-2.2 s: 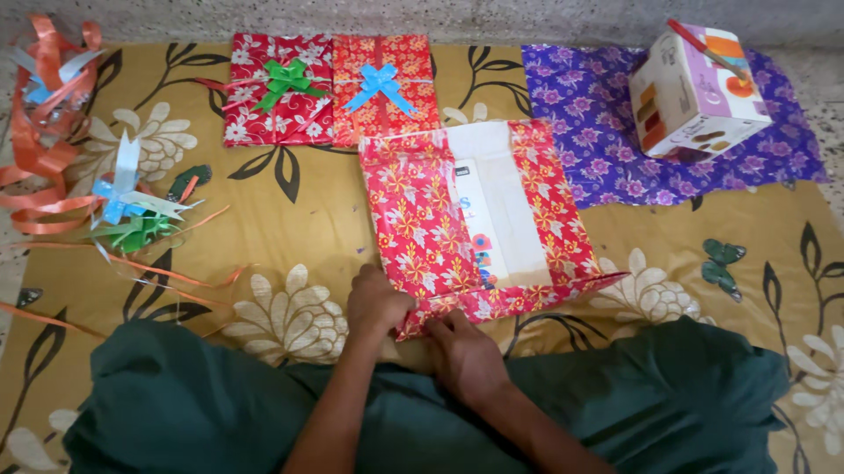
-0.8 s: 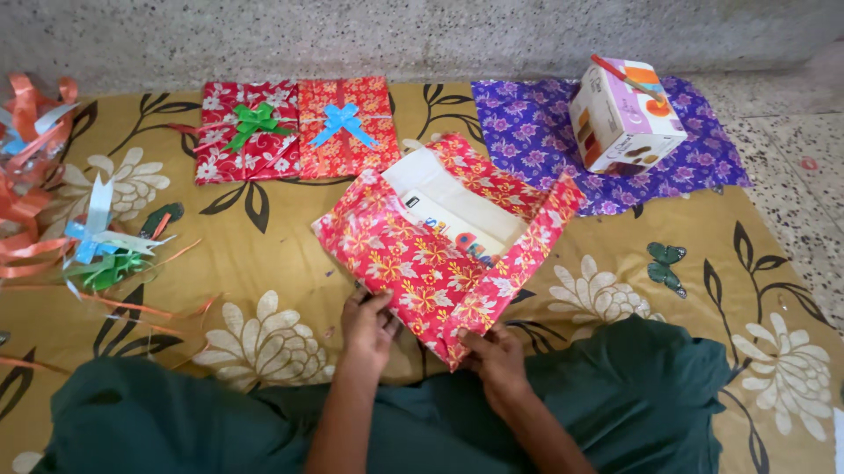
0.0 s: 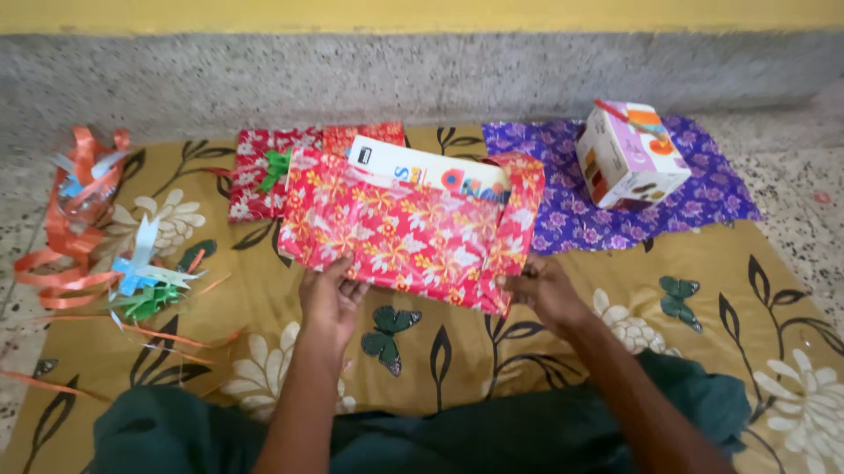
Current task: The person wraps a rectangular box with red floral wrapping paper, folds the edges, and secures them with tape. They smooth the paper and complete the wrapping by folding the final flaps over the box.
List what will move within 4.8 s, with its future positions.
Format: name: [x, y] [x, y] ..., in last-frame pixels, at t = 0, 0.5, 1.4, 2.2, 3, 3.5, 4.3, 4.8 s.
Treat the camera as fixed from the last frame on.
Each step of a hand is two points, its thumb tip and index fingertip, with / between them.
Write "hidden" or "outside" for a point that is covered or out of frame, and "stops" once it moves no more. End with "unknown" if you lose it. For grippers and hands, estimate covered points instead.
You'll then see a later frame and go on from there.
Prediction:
red and yellow floral wrapping paper: [411, 230] [391, 131] [410, 275] [408, 272] [404, 269] [408, 266] [403, 269] [398, 269]
flat white box with colorful lettering: [427, 176] [412, 61] [416, 264] [426, 267] [426, 272] [416, 260] stops
left hand: [349, 255]/[339, 248] [326, 161]/[315, 157] [361, 340]/[358, 340] [425, 282]/[411, 248] [426, 295]/[421, 253] [446, 356]/[422, 310] [313, 351]/[304, 349] [295, 355]/[289, 348]
right hand: [500, 279]/[493, 268] [500, 173]/[493, 164] [501, 319]/[495, 313] [498, 319]/[494, 289] [490, 320]/[483, 300] stops

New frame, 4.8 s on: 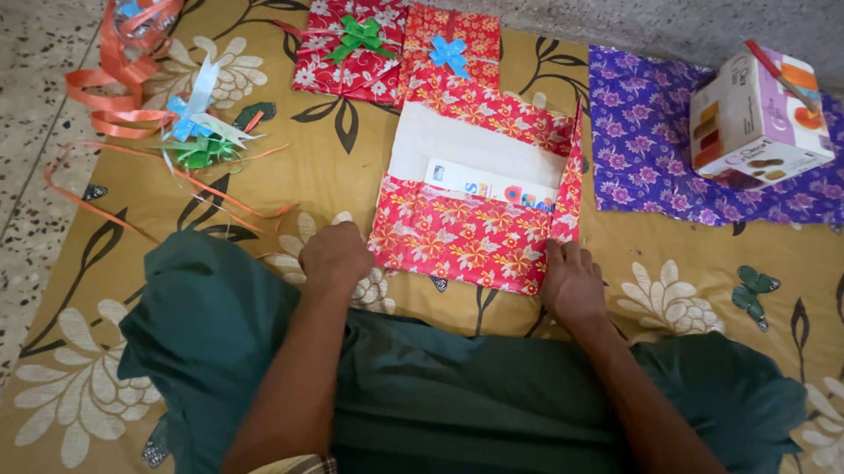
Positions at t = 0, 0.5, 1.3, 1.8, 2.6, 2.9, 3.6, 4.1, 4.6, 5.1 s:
left hand: [358, 251]/[351, 244] [404, 262]/[407, 253] [445, 185]/[432, 160] [431, 181]/[432, 171] [427, 204]/[420, 186] [419, 206]/[419, 188] [495, 247]/[491, 190] [470, 257]/[446, 211] [406, 247]/[405, 245] [395, 272]/[406, 254]

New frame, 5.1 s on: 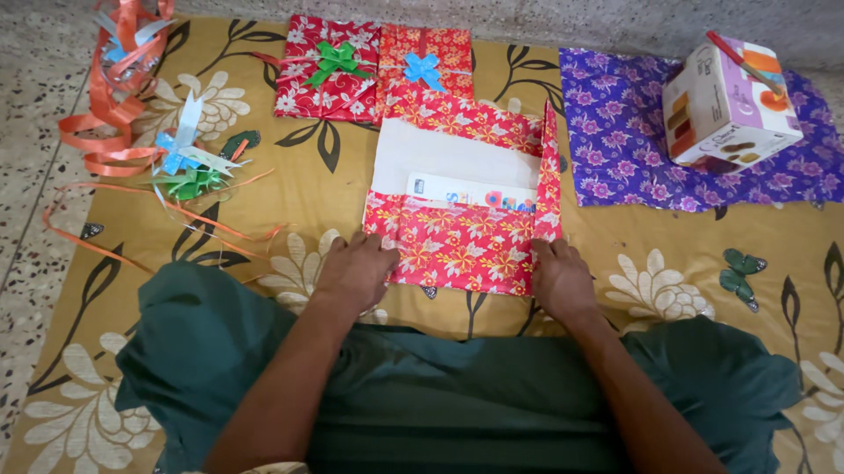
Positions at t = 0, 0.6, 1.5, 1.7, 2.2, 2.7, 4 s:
left hand: [380, 284]/[390, 266] [366, 271]/[375, 267] [374, 260]/[376, 241] [377, 272]/[383, 257] [376, 286]/[383, 280] [377, 279]/[381, 278] [378, 269]/[379, 263]

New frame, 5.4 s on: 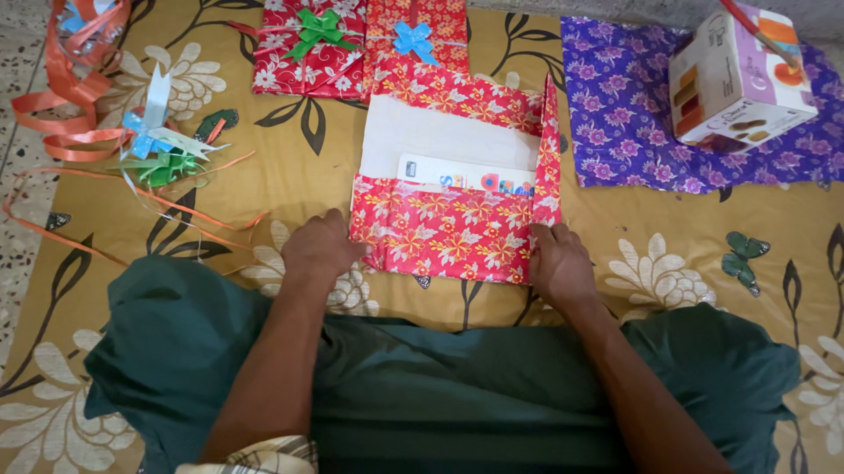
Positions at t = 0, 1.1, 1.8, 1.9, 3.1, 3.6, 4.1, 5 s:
red and yellow floral wrapping paper: [456, 172] [458, 173] [465, 172] [468, 173] [462, 173] [469, 175] [481, 174] [474, 172]
left hand: [368, 249]/[337, 227] [350, 235]/[344, 234] [381, 252]/[373, 248] [385, 251]/[377, 247] [386, 239]/[375, 238] [387, 246]/[367, 235] [401, 254]/[383, 232] [375, 255]/[346, 239]
right hand: [539, 250]/[534, 226] [539, 249]/[534, 226] [535, 249]/[529, 229] [535, 250]/[530, 229] [445, 265]/[481, 231] [426, 251]/[482, 222] [422, 251]/[435, 231] [383, 248]/[383, 233]

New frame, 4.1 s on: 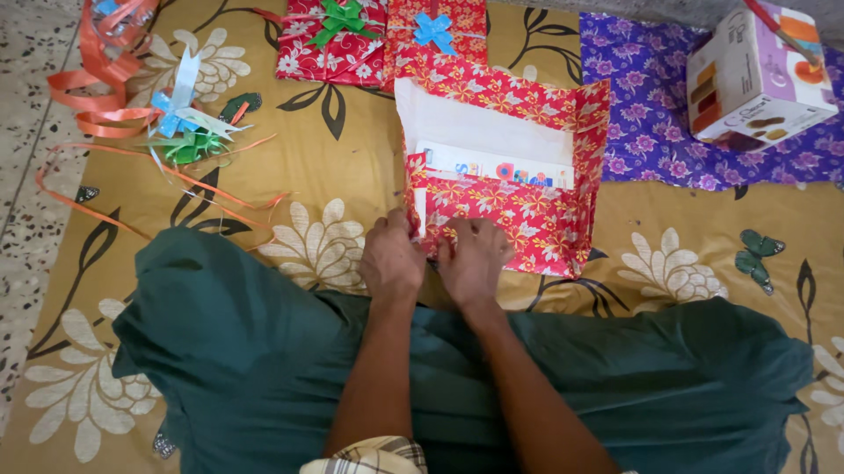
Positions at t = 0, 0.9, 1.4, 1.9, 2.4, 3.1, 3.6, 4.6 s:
left hand: [419, 243]/[403, 221] [393, 243]/[366, 227] [394, 240]/[373, 227] [405, 234]/[399, 232] [402, 249]/[396, 240] [424, 246]/[400, 227] [418, 240]/[408, 226] [398, 232]/[386, 232]
right hand: [440, 240]/[453, 221] [401, 236]/[401, 222] [400, 233]/[391, 217] [403, 222]/[412, 208] [425, 231]/[439, 212] [425, 225]/[436, 203] [447, 223]/[451, 205] [433, 244]/[419, 223]

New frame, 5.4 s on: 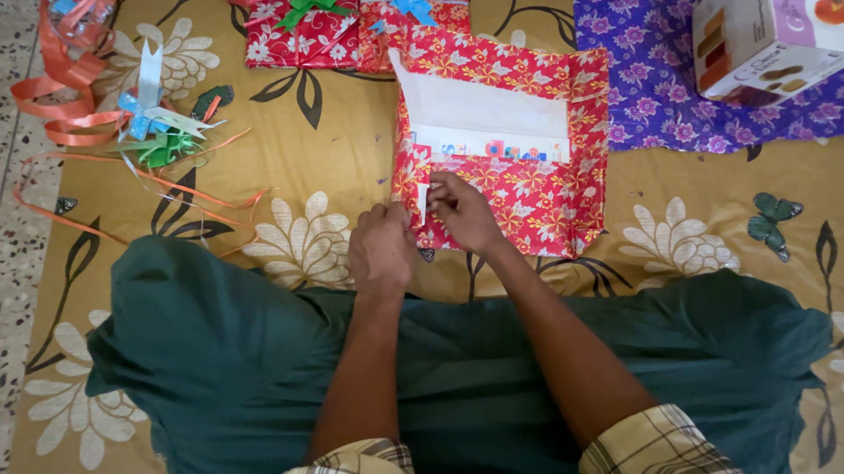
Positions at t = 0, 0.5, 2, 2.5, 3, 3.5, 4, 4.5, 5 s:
left hand: [408, 232]/[403, 220] [415, 234]/[408, 224] [407, 225]/[396, 218] [410, 233]/[409, 216] [426, 239]/[421, 218] [411, 198]/[414, 156] [428, 203]/[422, 151] [404, 170]/[400, 140] [392, 183]/[391, 151]
right hand: [438, 206]/[429, 180] [426, 217]/[437, 178] [423, 235]/[421, 199] [434, 221]/[431, 202] [433, 229]/[422, 200] [434, 228]/[428, 196] [445, 228]/[457, 187] [430, 229]/[438, 184] [424, 214]/[423, 176]

